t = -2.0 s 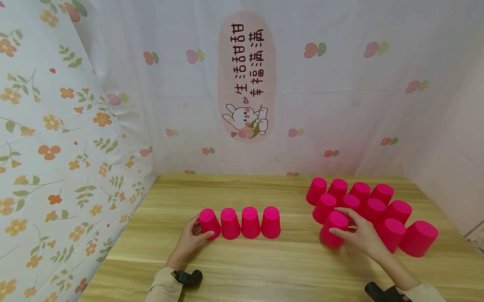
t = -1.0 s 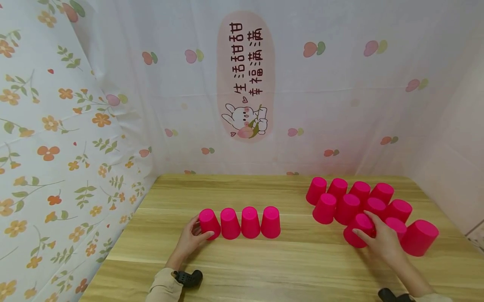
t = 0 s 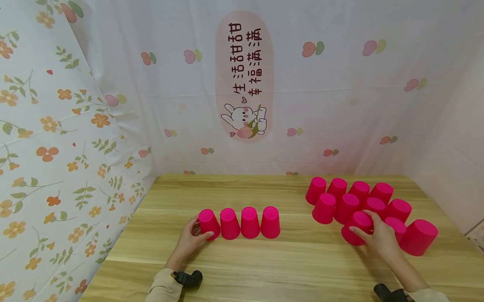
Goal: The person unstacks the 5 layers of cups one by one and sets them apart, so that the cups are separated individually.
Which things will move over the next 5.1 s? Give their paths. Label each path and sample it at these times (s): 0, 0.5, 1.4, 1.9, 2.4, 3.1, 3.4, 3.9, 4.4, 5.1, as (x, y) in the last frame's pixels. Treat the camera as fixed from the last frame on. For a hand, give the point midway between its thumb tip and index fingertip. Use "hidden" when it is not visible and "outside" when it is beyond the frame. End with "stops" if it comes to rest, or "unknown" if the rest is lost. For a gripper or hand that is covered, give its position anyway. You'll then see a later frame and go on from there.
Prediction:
pink plastic cup: (270, 222) (270, 222) (270, 222) (270, 222) (270, 222) (284, 224) (297, 225) (322, 228) (330, 227) (332, 227)
right hand: (362, 222) (364, 216) (308, 197) (272, 210) (269, 215) (286, 215) (301, 216) (325, 217) (334, 217) (338, 220)

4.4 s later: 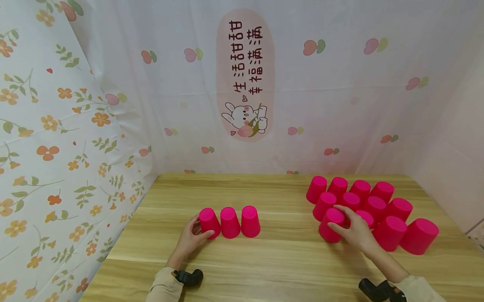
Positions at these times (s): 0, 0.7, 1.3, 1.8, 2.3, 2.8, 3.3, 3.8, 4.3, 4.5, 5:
pink plastic cup: (250, 221) (250, 221) (250, 221) (250, 221) (250, 221) (250, 221) (251, 221) (263, 215) (283, 196) (290, 193) (297, 191)
right hand: (335, 216) (339, 219) (340, 214) (330, 193) (278, 194) (251, 211) (251, 214) (263, 207) (285, 189) (293, 184) (303, 183)

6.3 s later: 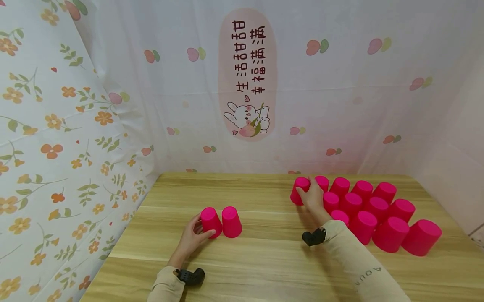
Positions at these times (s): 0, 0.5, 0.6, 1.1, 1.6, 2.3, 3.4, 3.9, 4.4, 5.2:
pink plastic cup: (231, 221) (231, 221) (231, 221) (231, 221) (231, 221) (231, 222) (290, 201) (305, 203) stops
right hand: (307, 182) (299, 171) (293, 169) (252, 185) (229, 212) (230, 215) (292, 194) (307, 195) stops

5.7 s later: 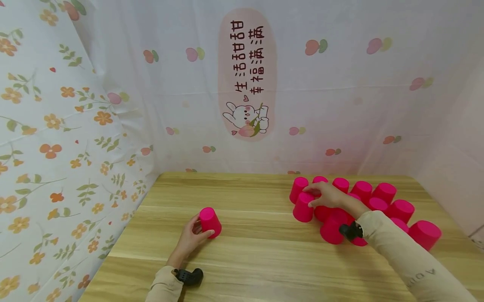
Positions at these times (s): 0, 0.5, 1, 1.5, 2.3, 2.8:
pink plastic cup: (210, 222) (214, 218) (255, 205) (290, 216) (311, 226) (311, 226)
left hand: (211, 223) (217, 217) (258, 205) (295, 214) (316, 225) (315, 227)

